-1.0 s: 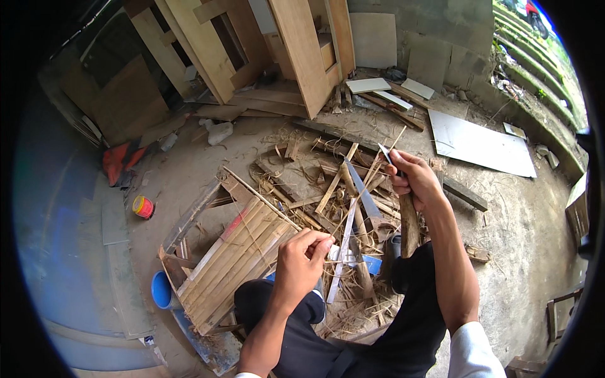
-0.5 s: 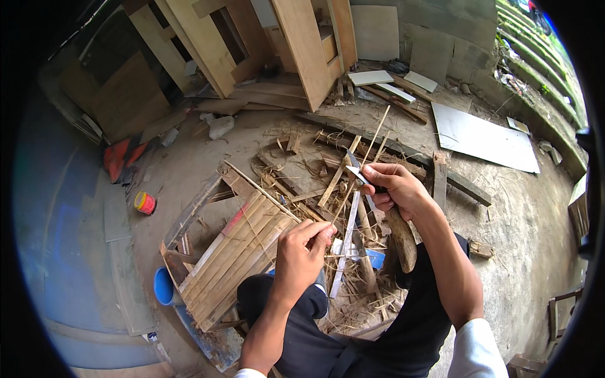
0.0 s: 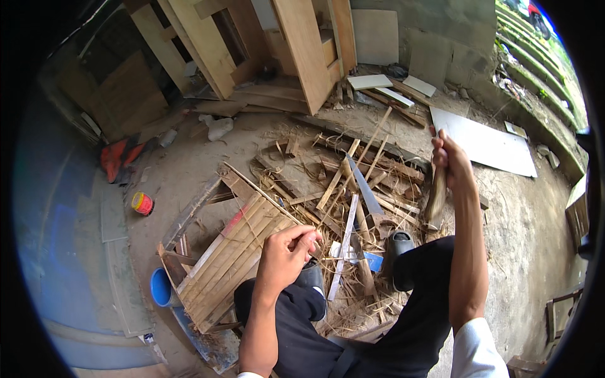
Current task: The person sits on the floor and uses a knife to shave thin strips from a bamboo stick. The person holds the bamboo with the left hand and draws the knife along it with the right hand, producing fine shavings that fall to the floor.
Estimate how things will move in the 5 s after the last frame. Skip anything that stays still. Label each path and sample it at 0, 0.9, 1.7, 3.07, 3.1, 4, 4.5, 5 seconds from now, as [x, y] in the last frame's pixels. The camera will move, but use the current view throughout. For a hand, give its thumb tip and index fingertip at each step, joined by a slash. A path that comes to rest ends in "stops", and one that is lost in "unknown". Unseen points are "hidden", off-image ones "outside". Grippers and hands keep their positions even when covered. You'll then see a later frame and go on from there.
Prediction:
knife with wooden handle: [439, 178] [418, 179] [365, 239] [435, 188] [427, 195] [369, 235] [384, 213] [376, 228]
thin bamboo stick: [354, 168] [374, 180] [354, 150] [348, 163] [349, 161] [355, 152] [365, 164] [356, 160]
left hand: [315, 235]/[319, 237] [332, 237]/[337, 241] [320, 220]/[326, 228] [310, 230]/[317, 237] [312, 229]/[319, 236] [323, 223]/[325, 227] [323, 227]/[322, 222] [321, 227]/[322, 234]
right hand: [439, 131]/[428, 133] [411, 134]/[401, 141] [336, 197]/[335, 216] [437, 145]/[428, 152] [424, 152]/[415, 161] [341, 196]/[343, 215] [364, 174]/[363, 193] [359, 179]/[355, 191]

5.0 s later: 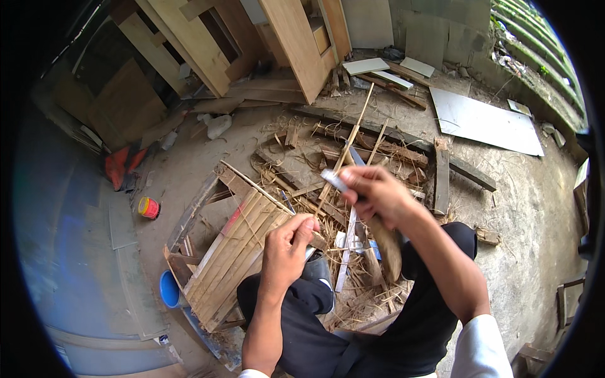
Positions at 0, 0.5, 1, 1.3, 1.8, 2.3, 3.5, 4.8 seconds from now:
knife with wooden handle: [372, 219] [392, 196] [437, 160] [400, 182] [356, 233] [374, 243] [385, 234] [383, 234]
thin bamboo stick: [347, 148] [359, 160] [338, 153] [360, 161] [310, 238] [315, 221] [336, 217] [332, 208]
left hand: [313, 221]/[317, 228] [313, 224]/[315, 229] [289, 227]/[293, 236] [308, 232]/[312, 240] [320, 217]/[323, 217] [315, 230]/[312, 231] [337, 226]/[332, 225] [325, 227]/[321, 227]
right hand: [351, 168]/[347, 181] [373, 151]/[363, 159] [439, 115]/[425, 118] [384, 132]/[374, 139] [326, 195]/[319, 201] [342, 187]/[326, 187] [352, 189]/[348, 201] [366, 170]/[346, 174]

